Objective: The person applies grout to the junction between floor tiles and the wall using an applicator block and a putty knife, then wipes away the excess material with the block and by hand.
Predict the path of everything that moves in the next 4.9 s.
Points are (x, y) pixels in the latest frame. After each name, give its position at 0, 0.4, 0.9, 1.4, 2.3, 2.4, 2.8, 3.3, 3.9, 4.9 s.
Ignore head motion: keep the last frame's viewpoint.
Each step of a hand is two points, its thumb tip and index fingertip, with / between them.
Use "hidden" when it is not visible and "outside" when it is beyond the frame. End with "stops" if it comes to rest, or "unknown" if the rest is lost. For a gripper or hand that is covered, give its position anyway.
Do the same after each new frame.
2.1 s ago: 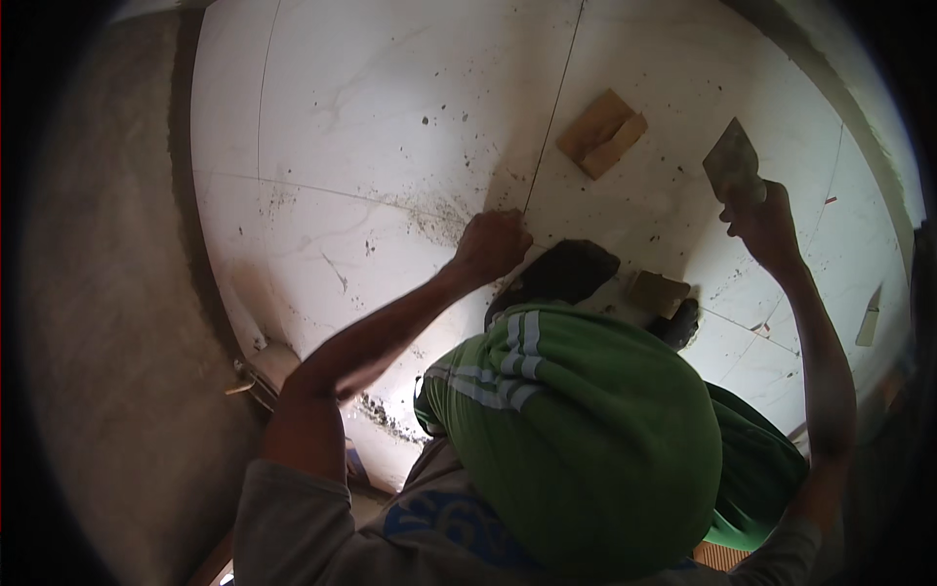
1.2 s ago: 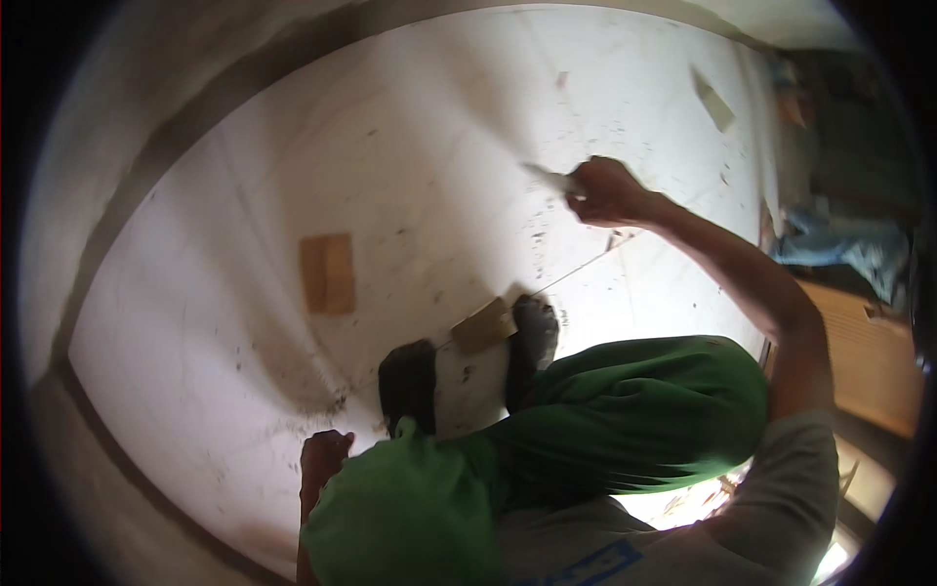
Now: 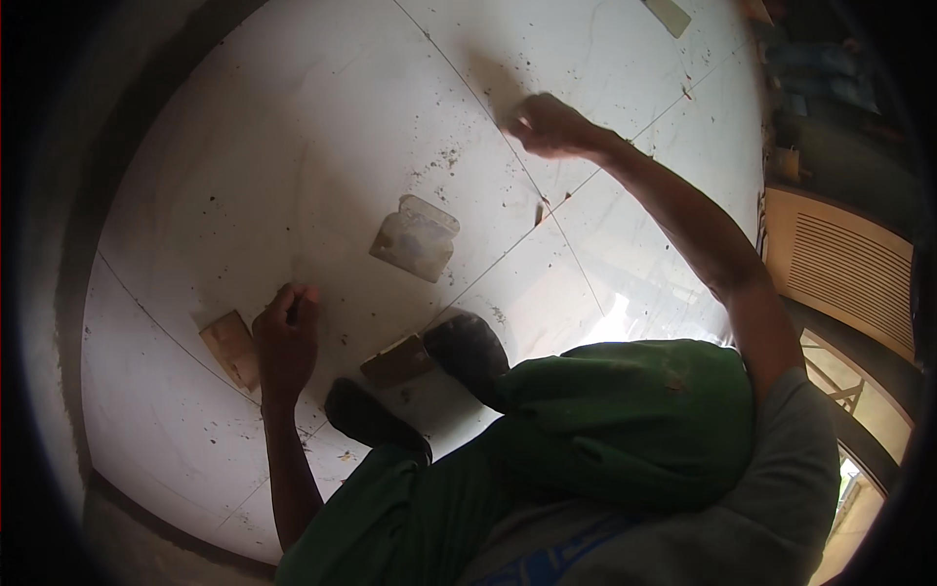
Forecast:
red tile spacer wedge: (515, 122) (517, 146) (518, 174) (519, 201) (519, 201) (519, 201) (519, 201) (519, 201) (452, 251) (441, 285)
red tile spacer wedge: (539, 214) (539, 214) (535, 205) (531, 204) (531, 204) (531, 204) (531, 204) (531, 204) (482, 312) (490, 315)
red tile spacer wedge: (568, 196) (568, 196) (568, 196) (568, 196) (568, 196) (568, 196) (568, 196) (557, 220) (508, 305) (560, 278)
left hand: (311, 293)/(310, 301) (328, 305)/(322, 311) (326, 327)/(322, 330) (332, 332)/(328, 338) (344, 329)/(335, 335) (348, 330)/(337, 334) (344, 330)/(335, 336) (347, 330)/(340, 331) (333, 331)/(326, 335) (363, 353)/(358, 354)
right hand: (513, 120)/(519, 131) (552, 196)/(555, 207) (539, 202)/(551, 216) (539, 236)/(534, 240) (565, 190)/(575, 212) (565, 189)/(572, 209) (563, 188)/(568, 200) (557, 212)/(561, 229) (535, 298)/(522, 268) (557, 189)/(564, 151)

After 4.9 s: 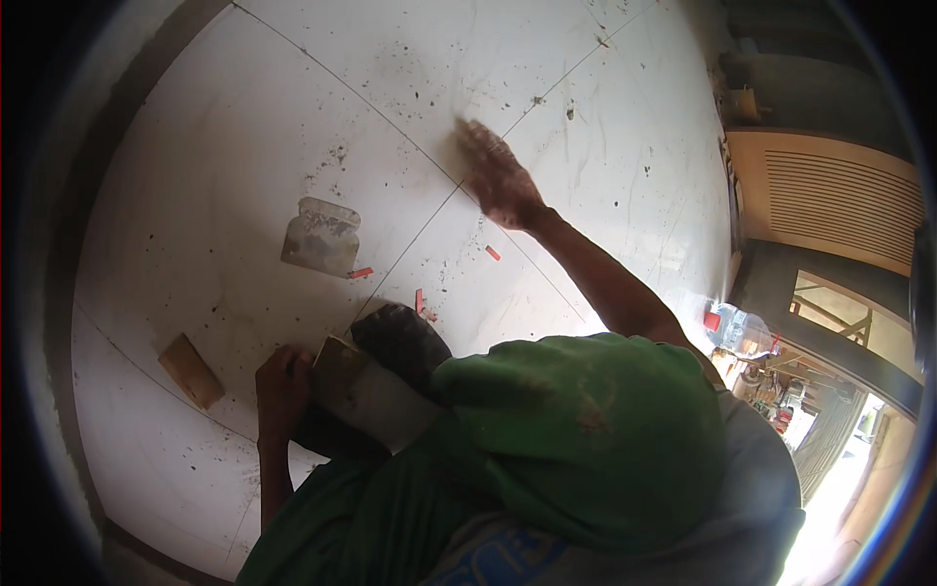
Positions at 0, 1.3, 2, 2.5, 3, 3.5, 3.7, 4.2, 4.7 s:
flat metal putty scraper: (322, 237) (308, 285) (237, 40) (209, 24) (225, 37) (156, 92) (145, 103) (165, 99) (164, 88)
left hand: (305, 356)/(303, 358) (197, 361)/(165, 362) (179, 296)/(150, 285) (155, 257)/(132, 245) stops
right hand: (480, 163)/(480, 123) (324, 256)/(322, 229) (278, 29)/(256, 37) (262, 18)/(230, 26) (271, 26)/(239, 36) (200, 90)/(177, 103) (187, 98)/(164, 115) (209, 78)/(184, 91) (206, 68)/(186, 82)

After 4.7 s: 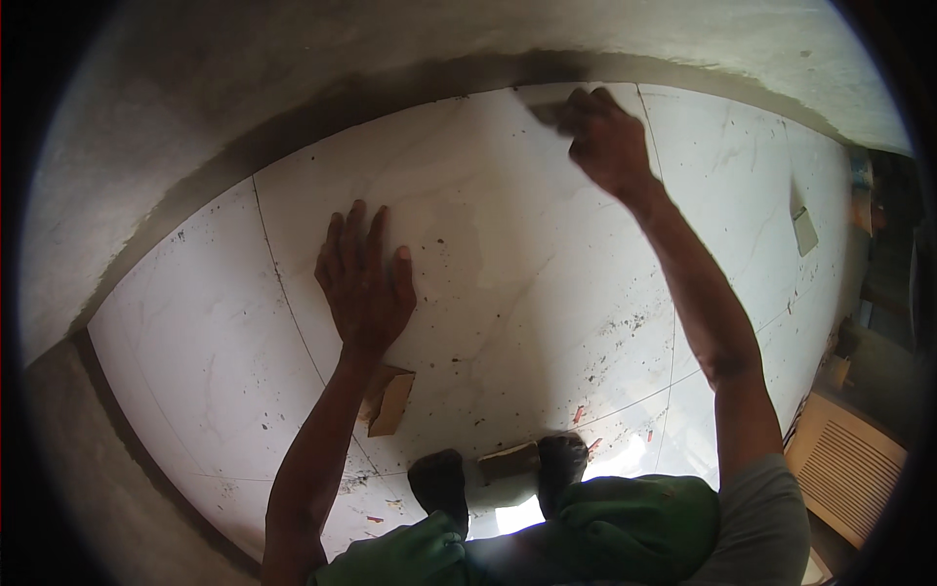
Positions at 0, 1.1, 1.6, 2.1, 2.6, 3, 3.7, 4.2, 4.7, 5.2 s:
flat metal putty scraper: (553, 113) (449, 126) (393, 135) (365, 148) (369, 167) (280, 177) (339, 435) (307, 140) (366, 295) (566, 271)
left hand: (400, 249)/(380, 209) (405, 249)/(383, 211) (405, 248)/(385, 208) (409, 249)/(386, 207) (327, 206)/(297, 171) (193, 321)/(171, 317) (194, 372)/(178, 376) (292, 266)/(252, 252) (285, 261)/(251, 245) (322, 233)/(296, 210)
right hand: (580, 127)/(551, 115) (474, 127)/(442, 118) (415, 138)/(395, 133) (383, 147)/(370, 140) (395, 175)/(363, 165) (313, 194)/(292, 186) (364, 417)/(349, 408) (333, 161)/(310, 157) (403, 304)/(381, 295) (593, 286)/(574, 272)

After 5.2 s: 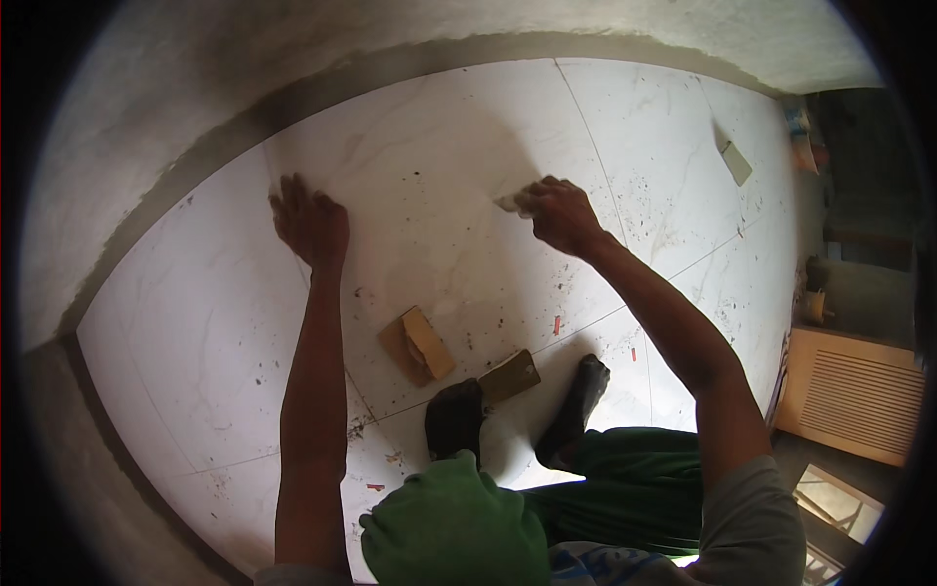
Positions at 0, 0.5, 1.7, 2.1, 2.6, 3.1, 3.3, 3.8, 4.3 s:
flat metal putty scraper: (515, 202) (523, 69) (542, 91) (549, 70) (549, 71) (558, 80) (561, 75) (605, 91) (612, 90)
left hand: (315, 196)/(293, 180) (350, 158)/(322, 142) (341, 161)/(316, 145) stops
right hand: (540, 211)/(522, 202) (546, 87)/(521, 73) (551, 109)/(545, 99) (547, 87)/(549, 85) (545, 90)/(545, 87) (565, 90)/(565, 91) (569, 84)/(570, 84) (600, 84)/(602, 88) (601, 85)/(599, 82)

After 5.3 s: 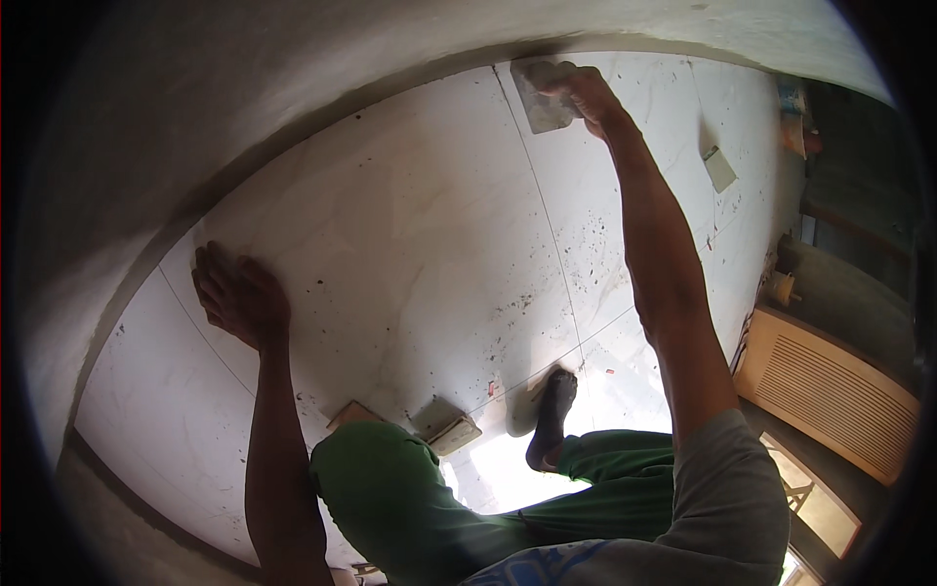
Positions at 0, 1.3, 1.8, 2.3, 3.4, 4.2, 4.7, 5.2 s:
flat metal putty scraper: (545, 97) (494, 96) (525, 96) (517, 123) (536, 91) (476, 99) (571, 89) (555, 68)
right hand: (539, 92)/(534, 83) (506, 121)/(511, 120) (527, 120)/(527, 123) (528, 144)/(530, 147) (536, 88)/(532, 83) (499, 121)/(498, 117) (589, 104)/(577, 92) (575, 88)/(560, 75)

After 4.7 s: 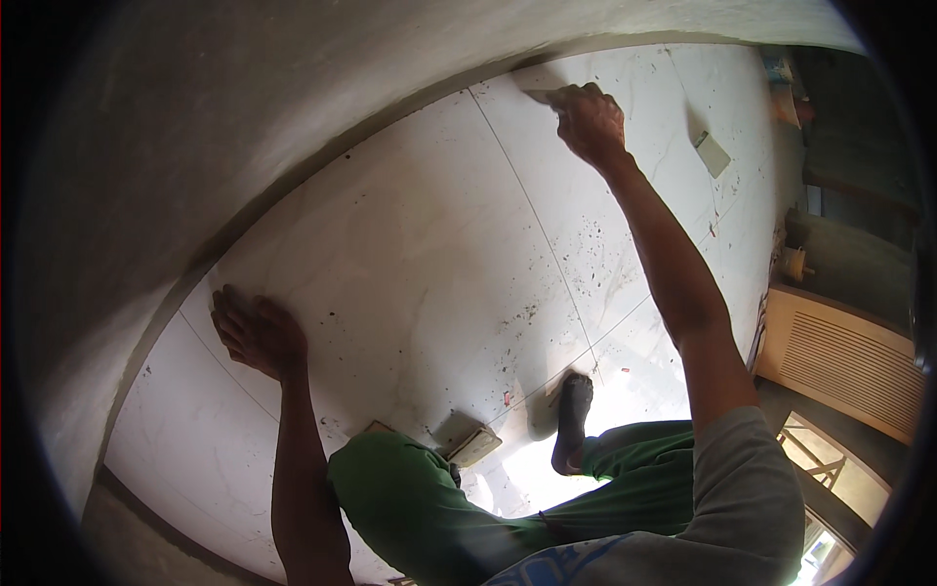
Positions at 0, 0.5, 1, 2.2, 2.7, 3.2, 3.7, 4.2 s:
flat metal putty scraper: (549, 97) (530, 77) (504, 95) (397, 159) (362, 155) (330, 187) (454, 391) (698, 333)
right hand: (568, 109)/(555, 99) (552, 95)/(536, 84) (525, 99)/(495, 88) (431, 157)/(415, 146) (389, 169)/(362, 168) (362, 191)/(338, 181) (472, 397)/(461, 389) (709, 345)/(699, 333)

